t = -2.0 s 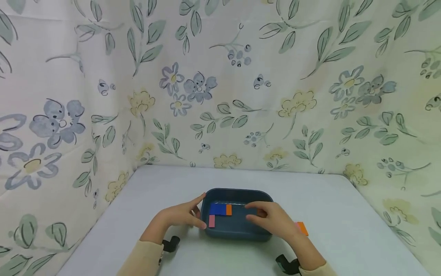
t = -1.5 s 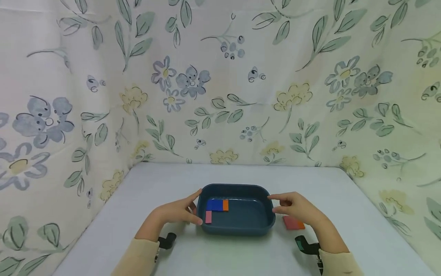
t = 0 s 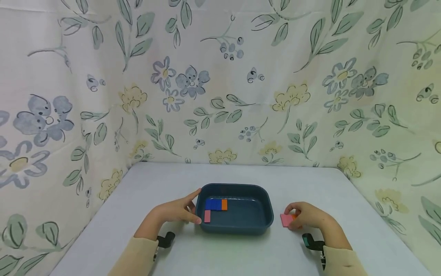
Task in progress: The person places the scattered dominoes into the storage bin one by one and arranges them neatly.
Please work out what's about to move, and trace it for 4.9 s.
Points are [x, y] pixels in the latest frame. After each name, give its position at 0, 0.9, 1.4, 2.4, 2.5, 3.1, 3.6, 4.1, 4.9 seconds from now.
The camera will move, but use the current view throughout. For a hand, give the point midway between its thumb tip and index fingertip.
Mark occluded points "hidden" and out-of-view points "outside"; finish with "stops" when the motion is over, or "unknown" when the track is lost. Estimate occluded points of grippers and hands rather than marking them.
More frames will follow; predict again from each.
pink domino: [284, 220] [282, 204] [282, 215] [283, 212] [281, 209] [261, 205] [242, 209] [223, 215] [212, 215]
pink domino: [289, 220] [287, 205] [288, 215] [290, 222] stops
right hand: [287, 222] [284, 209] [286, 217] [285, 215] [284, 213] [264, 209] [244, 212] [225, 217] [214, 217]

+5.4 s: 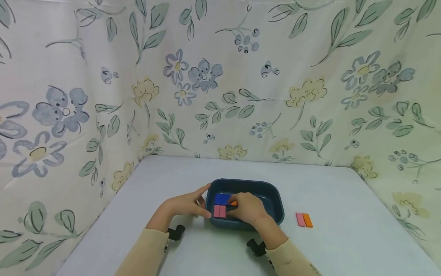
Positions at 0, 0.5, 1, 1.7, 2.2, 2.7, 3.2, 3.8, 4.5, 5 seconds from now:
pink domino: [300, 219] [300, 219] [300, 219] [301, 220] [300, 220] [297, 209] [289, 202] [260, 202] [248, 202] [232, 208]
right hand: [227, 211] [259, 206] [286, 204] [303, 222] [303, 223] [300, 211] [291, 205] [262, 204] [250, 205] [234, 210]

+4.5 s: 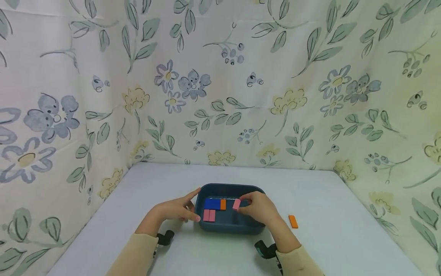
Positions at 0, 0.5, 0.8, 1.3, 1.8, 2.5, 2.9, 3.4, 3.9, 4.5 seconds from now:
pink domino: [236, 204] [221, 211] [219, 214] stops
right hand: [238, 207] [223, 213] [221, 216] [220, 216] [221, 219] [219, 224] [217, 223] [216, 222] [236, 207] [267, 202]

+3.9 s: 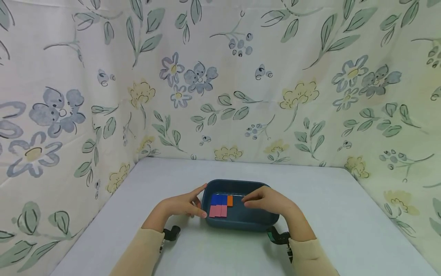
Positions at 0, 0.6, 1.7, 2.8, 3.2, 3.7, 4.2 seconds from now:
orange domino: [302, 219] [302, 219] [301, 218] [288, 199] [264, 197] [245, 205] [233, 210]
right hand: [243, 205] [275, 200] [300, 222] [288, 201] [263, 200] [244, 207] [233, 212]

